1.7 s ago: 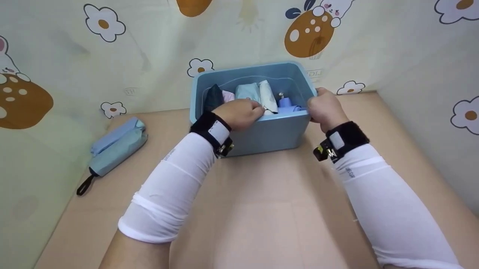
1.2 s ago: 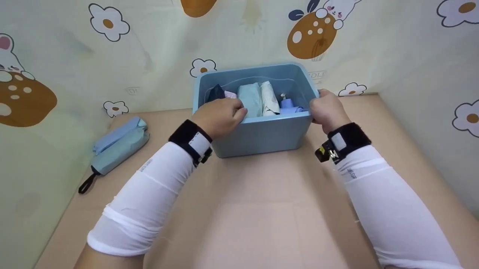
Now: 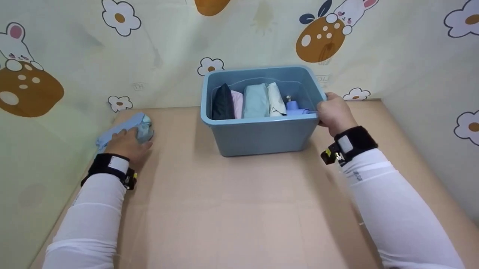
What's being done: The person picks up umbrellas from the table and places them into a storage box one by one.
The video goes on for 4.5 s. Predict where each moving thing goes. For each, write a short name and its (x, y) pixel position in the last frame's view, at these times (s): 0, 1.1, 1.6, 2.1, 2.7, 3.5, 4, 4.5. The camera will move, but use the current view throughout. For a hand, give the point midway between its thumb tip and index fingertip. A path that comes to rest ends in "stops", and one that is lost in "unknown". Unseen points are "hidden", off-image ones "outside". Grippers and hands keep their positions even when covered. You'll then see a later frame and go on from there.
teal folded umbrella with black strap: (139, 136) (135, 141) (137, 141) (139, 142) (146, 145) (176, 132) (176, 112) (192, 77)
left hand: (142, 137) (125, 148) (128, 150) (129, 152) (139, 154) (171, 139) (171, 121) (185, 85)

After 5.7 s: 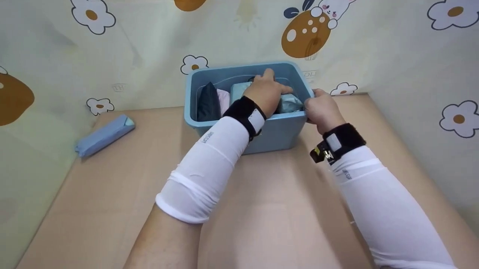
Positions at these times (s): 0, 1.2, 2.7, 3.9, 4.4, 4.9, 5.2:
periwinkle blue folded umbrella: (105, 136) (105, 136) (105, 136) (108, 134) (133, 102) (193, 79) (219, 89)
right hand: (304, 101) (304, 101) (322, 119) (312, 103) stops

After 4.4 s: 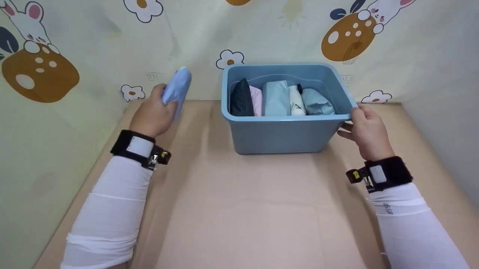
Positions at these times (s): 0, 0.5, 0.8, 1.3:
periwinkle blue folded umbrella: (176, 90) (241, 72) (263, 85) (265, 91)
left hand: (167, 94) (232, 75) (253, 87) (264, 95)

